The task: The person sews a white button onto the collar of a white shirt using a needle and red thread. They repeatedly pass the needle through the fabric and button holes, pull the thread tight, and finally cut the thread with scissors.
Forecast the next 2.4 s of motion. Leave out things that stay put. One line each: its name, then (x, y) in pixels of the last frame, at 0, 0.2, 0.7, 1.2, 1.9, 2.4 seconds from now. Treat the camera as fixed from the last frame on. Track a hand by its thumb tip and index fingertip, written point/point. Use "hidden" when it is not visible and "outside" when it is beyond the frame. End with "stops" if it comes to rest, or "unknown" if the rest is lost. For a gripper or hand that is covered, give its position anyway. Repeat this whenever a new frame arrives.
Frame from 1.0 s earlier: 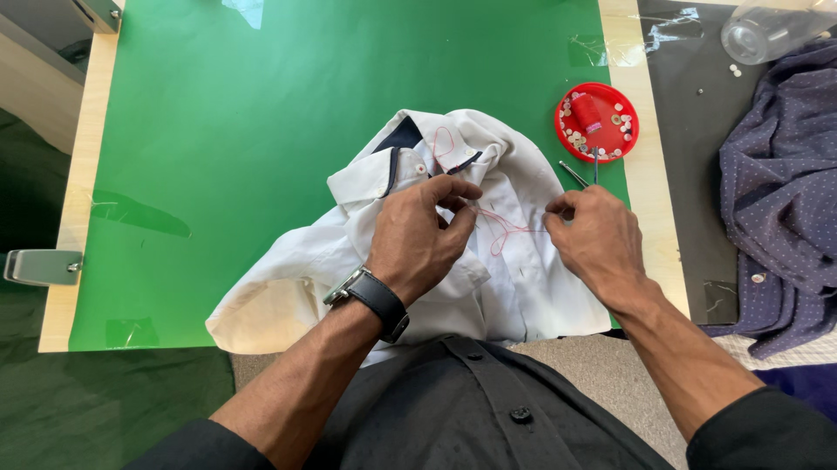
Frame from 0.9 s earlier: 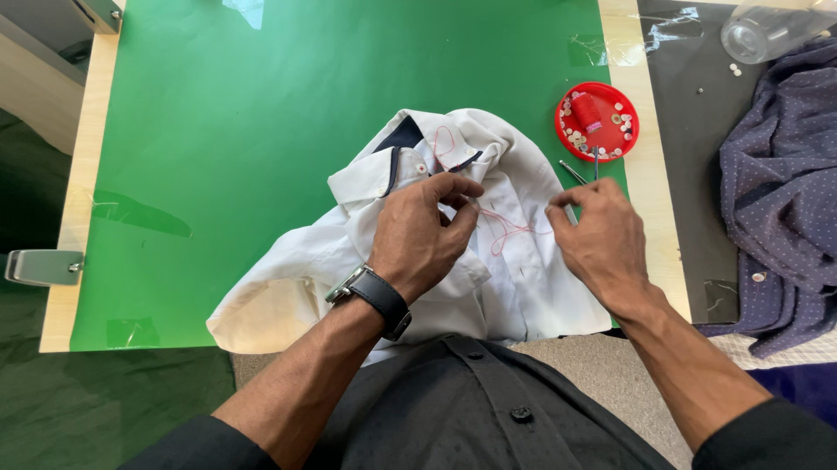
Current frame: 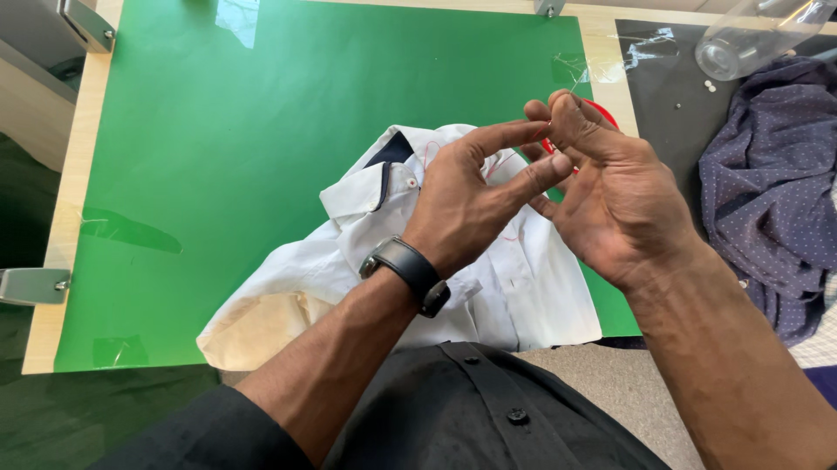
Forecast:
red thread with needle: (545, 138) (541, 130) (506, 140) (480, 135) (489, 152) (477, 161)
left hand: (562, 165)/(554, 131) (541, 138)/(537, 132) (401, 137)/(397, 151) (473, 138)/(461, 140) (380, 149)/(370, 146) (413, 162)/(400, 156)
right hand: (577, 100)/(551, 105) (574, 97)/(546, 108) (677, 116)/(666, 126) (501, 129)/(490, 123) (586, 151)/(577, 160) (536, 157)/(515, 162)

